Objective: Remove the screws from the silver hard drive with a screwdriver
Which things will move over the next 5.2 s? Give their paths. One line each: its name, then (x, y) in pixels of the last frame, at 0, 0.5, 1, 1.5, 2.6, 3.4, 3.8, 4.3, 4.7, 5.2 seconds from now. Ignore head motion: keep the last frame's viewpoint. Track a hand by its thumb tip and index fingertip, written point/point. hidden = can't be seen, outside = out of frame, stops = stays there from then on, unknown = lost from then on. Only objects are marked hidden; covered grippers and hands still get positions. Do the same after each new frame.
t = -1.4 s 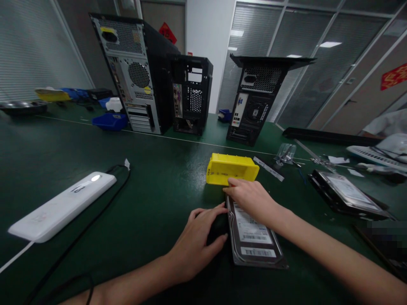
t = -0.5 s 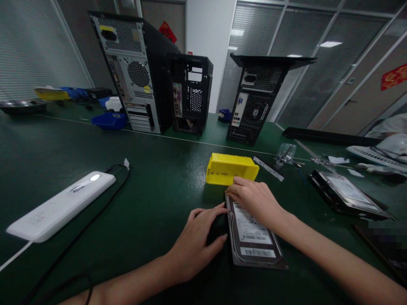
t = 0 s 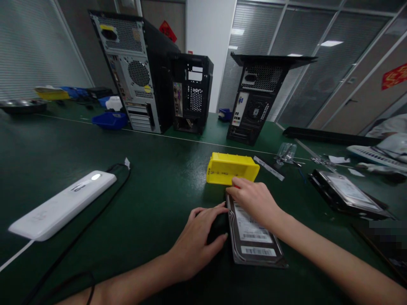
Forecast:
red and black screwdriver: hidden hidden hidden hidden (269, 148) (252, 154) stops
left hand: (225, 238)/(230, 212) (225, 236)/(229, 209) (224, 236)/(229, 210) (224, 236)/(230, 215) (227, 191)/(223, 186) (226, 190)/(225, 179) stops
right hand: (234, 194)/(230, 193) (234, 196)/(229, 194) (235, 196)/(228, 192) (235, 196)/(228, 193) (273, 102)/(267, 94) (251, 114)/(244, 107) (250, 115)/(243, 108) (248, 117)/(240, 111) (244, 120)/(234, 114) (243, 121)/(234, 114)

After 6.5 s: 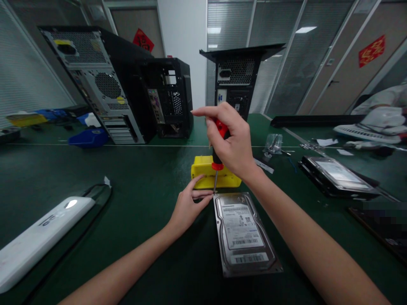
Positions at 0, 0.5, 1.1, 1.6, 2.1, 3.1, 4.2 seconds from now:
left hand: (212, 196)/(205, 176) (212, 195)/(205, 175) (215, 194)/(205, 172) (215, 193)/(205, 172) (216, 194)/(207, 173) (212, 194)/(209, 178) (213, 196)/(211, 182)
right hand: (210, 121)/(193, 115) (209, 121)/(192, 113) (204, 122)/(185, 116) (204, 123)/(185, 117) (201, 131)/(190, 114) (206, 131)/(205, 119) (202, 137)/(206, 123)

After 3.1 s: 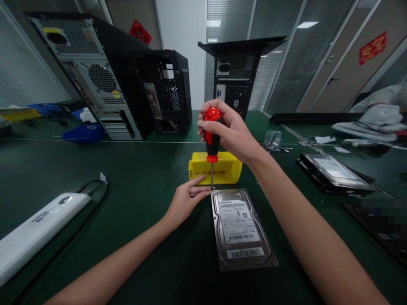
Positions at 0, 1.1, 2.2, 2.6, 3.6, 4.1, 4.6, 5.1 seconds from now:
right hand: (203, 125)/(202, 113) (199, 131)/(203, 117) (199, 130)/(201, 116) (198, 132)/(202, 116) (202, 129)/(199, 112) (193, 132)/(207, 115) (198, 126)/(195, 115) (191, 129)/(203, 116)

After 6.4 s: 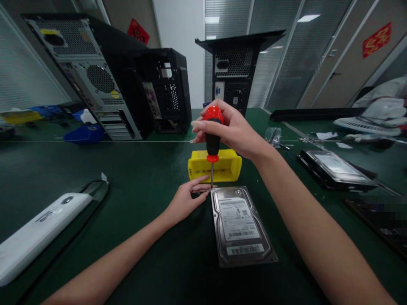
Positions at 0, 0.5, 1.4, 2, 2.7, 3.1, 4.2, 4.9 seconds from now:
right hand: (199, 125)/(202, 118) (205, 113)/(201, 114) (198, 119)/(203, 114) (202, 117)/(206, 112) (210, 110)/(198, 113) (203, 123)/(212, 115) (202, 122)/(209, 117) (201, 122)/(207, 117)

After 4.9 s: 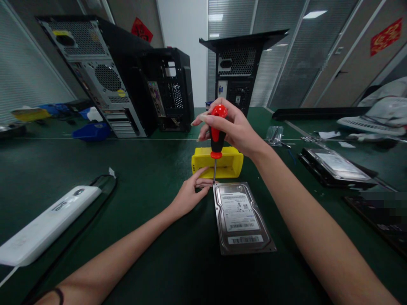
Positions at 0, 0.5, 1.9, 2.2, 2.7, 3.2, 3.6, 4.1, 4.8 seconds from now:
right hand: (206, 119)/(210, 114) (211, 109)/(203, 115) (206, 118)/(212, 110) (215, 104)/(201, 111) (216, 102)/(202, 112) (211, 111)/(211, 110) (205, 120)/(212, 115) (214, 109)/(207, 115) (210, 126)/(199, 116)

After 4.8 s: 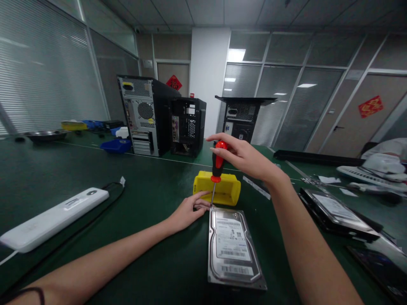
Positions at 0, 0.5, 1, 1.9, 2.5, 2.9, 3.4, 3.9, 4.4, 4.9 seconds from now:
red and black screwdriver: (217, 175) (221, 172) (225, 176) (221, 178) (222, 176) (224, 176) (222, 176) (221, 178) (221, 174) (218, 173)
right hand: (214, 151)/(208, 144) (217, 147)/(220, 153) (228, 144)/(223, 147) (220, 149)/(216, 156) (224, 143)/(222, 151) (221, 148)/(223, 155) (220, 153)/(222, 152) (212, 154)/(229, 154) (217, 143)/(216, 153) (211, 146)/(212, 148)

